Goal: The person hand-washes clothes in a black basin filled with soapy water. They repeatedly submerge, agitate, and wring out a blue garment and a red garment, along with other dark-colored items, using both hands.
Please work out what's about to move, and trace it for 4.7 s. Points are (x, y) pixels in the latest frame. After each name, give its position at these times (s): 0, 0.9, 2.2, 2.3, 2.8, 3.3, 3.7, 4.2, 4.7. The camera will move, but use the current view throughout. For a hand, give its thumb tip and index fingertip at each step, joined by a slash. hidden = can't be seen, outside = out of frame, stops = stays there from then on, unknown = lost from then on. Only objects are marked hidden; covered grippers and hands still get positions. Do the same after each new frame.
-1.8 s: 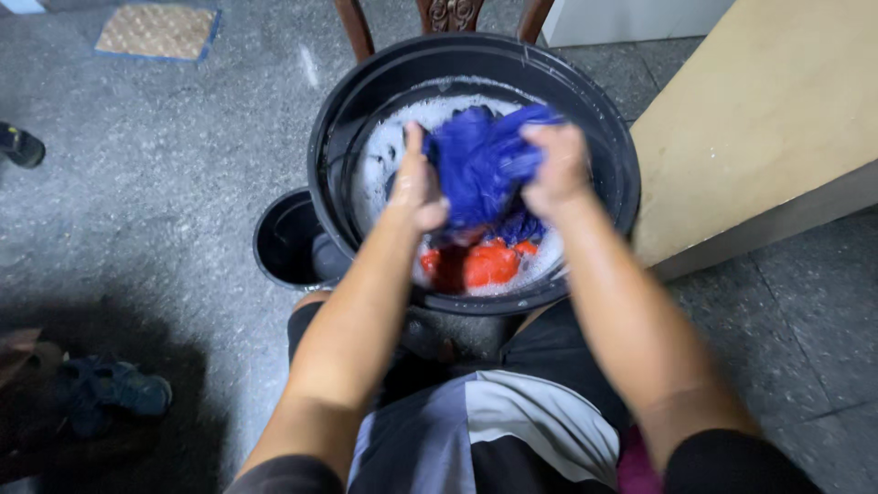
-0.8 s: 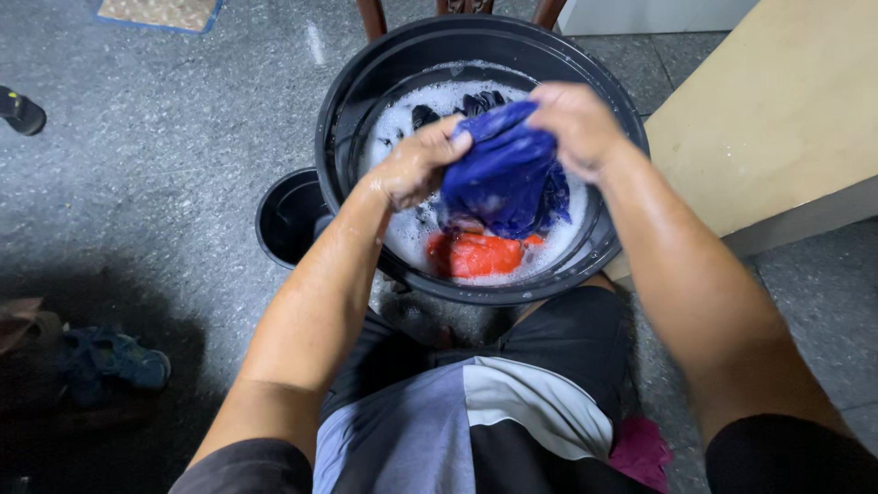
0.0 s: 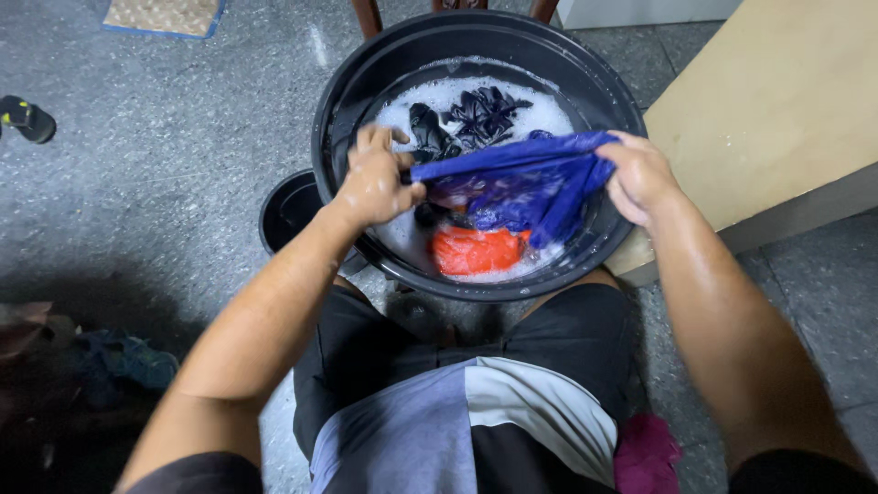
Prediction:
blue garment: (521, 182) (490, 197) (526, 169) (528, 158) (540, 177) (480, 205) (479, 155) (489, 158) (466, 183)
black plastic basin: (479, 155) (479, 155) (479, 155) (479, 155) (479, 155) (479, 155) (479, 155) (479, 155) (479, 180)
left hand: (417, 192)/(410, 176) (450, 163)/(432, 160) (487, 199)/(489, 193) (462, 148)/(469, 160) (473, 136)/(490, 143) (430, 144)/(435, 138) (348, 81)/(322, 48) (461, 210)/(447, 166) (337, 191)/(298, 172)
right hand: (590, 146)/(574, 137) (465, 187)/(455, 175) (552, 89)/(542, 103) (589, 81)/(574, 96) (480, 143)/(483, 150) (532, 204)/(537, 181) (564, 155)/(575, 129) (550, 141)/(558, 107) (619, 203)/(670, 156)

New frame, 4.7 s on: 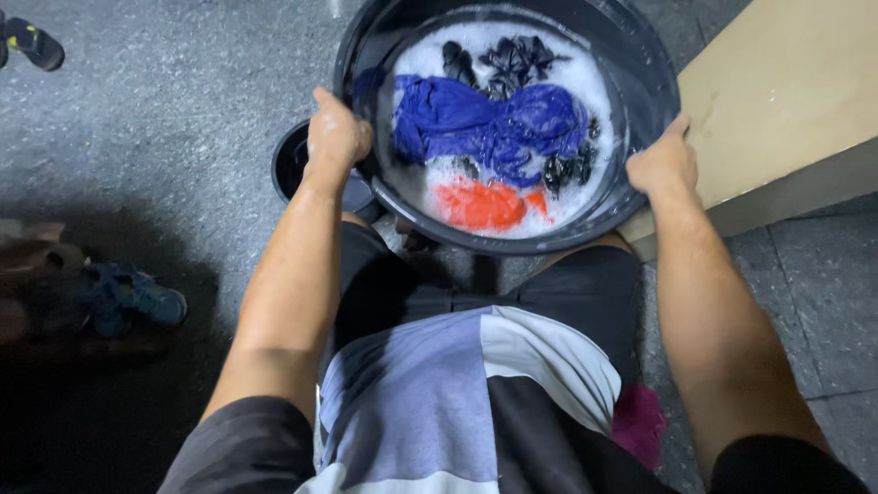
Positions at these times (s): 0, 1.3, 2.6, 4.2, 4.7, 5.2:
blue garment: (487, 123) (520, 79) (478, 27) (484, 106) (546, 103) (519, 93)
black plastic basin: (505, 110) (497, 85) stops
left hand: (357, 120)/(319, 97) (452, 88)/(450, 77) outside (482, 27)/(483, 58) (517, 102)/(517, 55) (453, 46)/(449, 55)
right hand: (639, 156)/(698, 110) outside unknown

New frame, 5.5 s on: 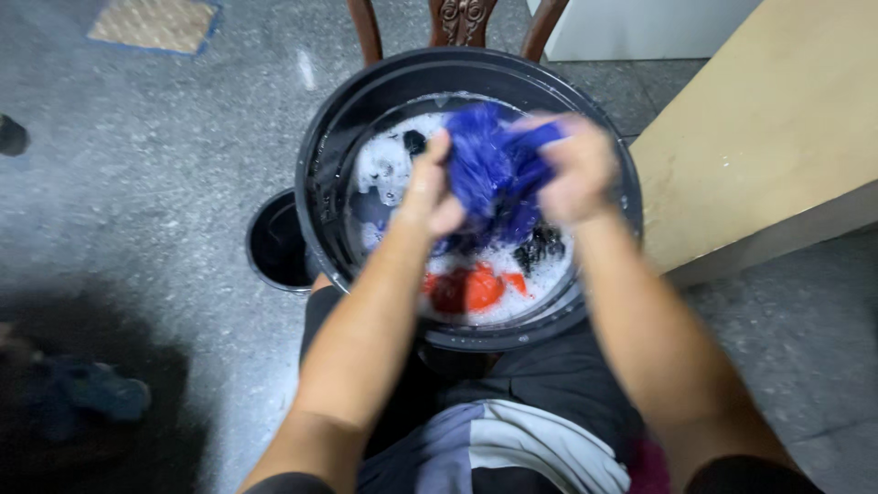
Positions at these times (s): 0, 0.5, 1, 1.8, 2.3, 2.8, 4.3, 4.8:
blue garment: (494, 172) (483, 194) (558, 164) (509, 219) (555, 172) (501, 177) (576, 167) (553, 120)
left hand: (438, 127)/(477, 136) (466, 133)/(487, 144) (491, 207)/(487, 198) (474, 150)/(495, 158) (522, 210)/(521, 206) (358, 90)/(396, 95) (539, 181)/(538, 138) (347, 115)/(343, 103)
right hand: (522, 153)/(501, 140) (484, 149)/(484, 143) (671, 76)/(656, 76) (464, 163)/(470, 157) (598, 108)/(604, 103) (611, 178)/(592, 151) (606, 45)/(595, 8) (752, 70)/(715, 6)

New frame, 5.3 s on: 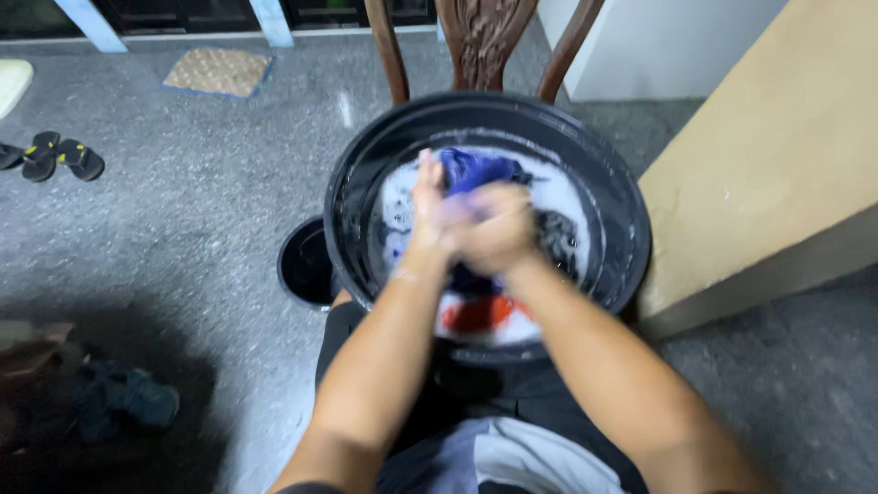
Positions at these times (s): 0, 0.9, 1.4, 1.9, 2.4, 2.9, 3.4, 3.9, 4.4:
blue garment: (473, 185) (491, 208) (488, 227) (544, 188) (476, 224) (492, 249) (545, 190) (471, 238) (495, 256)
left hand: (429, 150)/(448, 156) (482, 183)/(503, 190) (494, 165)/(478, 186) (399, 185)/(404, 181) (446, 170)/(471, 184) (488, 155)/(500, 167) (436, 253)/(432, 241) (416, 171)/(462, 186) (488, 198)/(500, 204)
right hand: (471, 201)/(476, 198) (479, 201)/(479, 209) (505, 199)/(499, 191) (625, 211)/(635, 181) (503, 177)/(486, 199) (523, 185)/(522, 176) unknown

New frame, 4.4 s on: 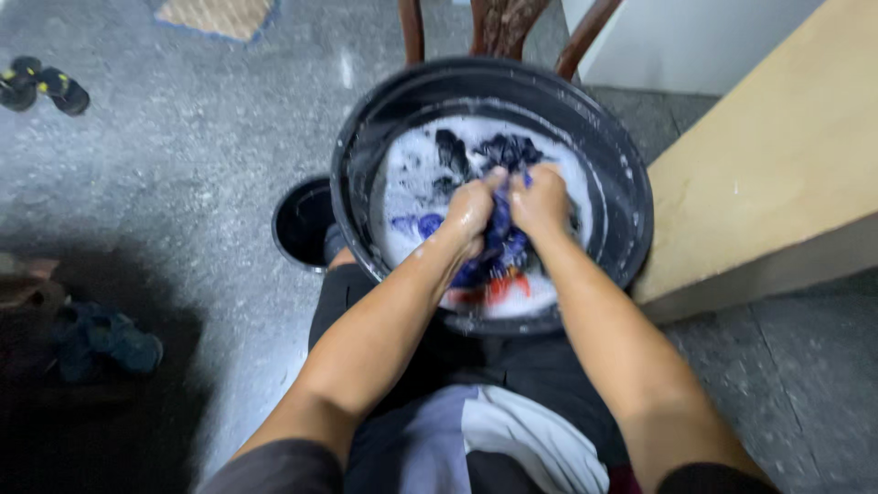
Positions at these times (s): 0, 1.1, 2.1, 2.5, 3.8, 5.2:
blue garment: (499, 233) (492, 214) (549, 185) (473, 202) (576, 179) (470, 218)
left hand: (498, 174)/(509, 182) (433, 135)/(479, 146) (457, 261)/(456, 246) (313, 84)/(330, 92) (421, 229)/(421, 226) (467, 143)/(482, 144)
right hand: (501, 189)/(515, 181) (521, 187)/(512, 185) (684, 64)/(673, 58) (617, 228)/(606, 205) (749, 57)/(727, 32) (524, 189)/(539, 157)

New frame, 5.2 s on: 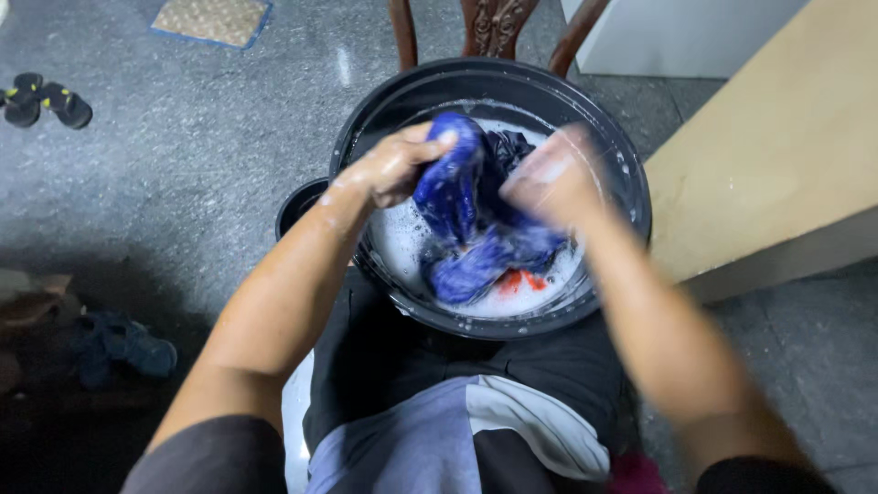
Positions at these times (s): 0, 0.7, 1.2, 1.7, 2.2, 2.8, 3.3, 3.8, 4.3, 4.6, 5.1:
blue garment: (466, 213) (459, 143) (481, 138) (467, 165) (468, 213) (479, 209) (452, 178) (489, 229) (500, 220) (492, 184) (491, 185)
left hand: (460, 137)/(476, 137) (417, 133)/(428, 106) (380, 124)/(387, 107) (402, 141)/(432, 115) (486, 171)/(501, 181) (468, 166)/(484, 168) (380, 118)/(417, 123) (474, 167)/(498, 182) (500, 153)/(510, 173) (451, 139)/(466, 143) (401, 135)/(426, 149)
right hand: (521, 181)/(536, 148) (511, 164)/(526, 143) (605, 115)/(604, 106) (542, 164)/(530, 141) (481, 175)/(483, 179) (519, 203)/(526, 188) (538, 231)/(542, 209) (488, 176)/(491, 183) (514, 165)/(525, 184) (561, 153)/(567, 158) (550, 162)/(549, 154)

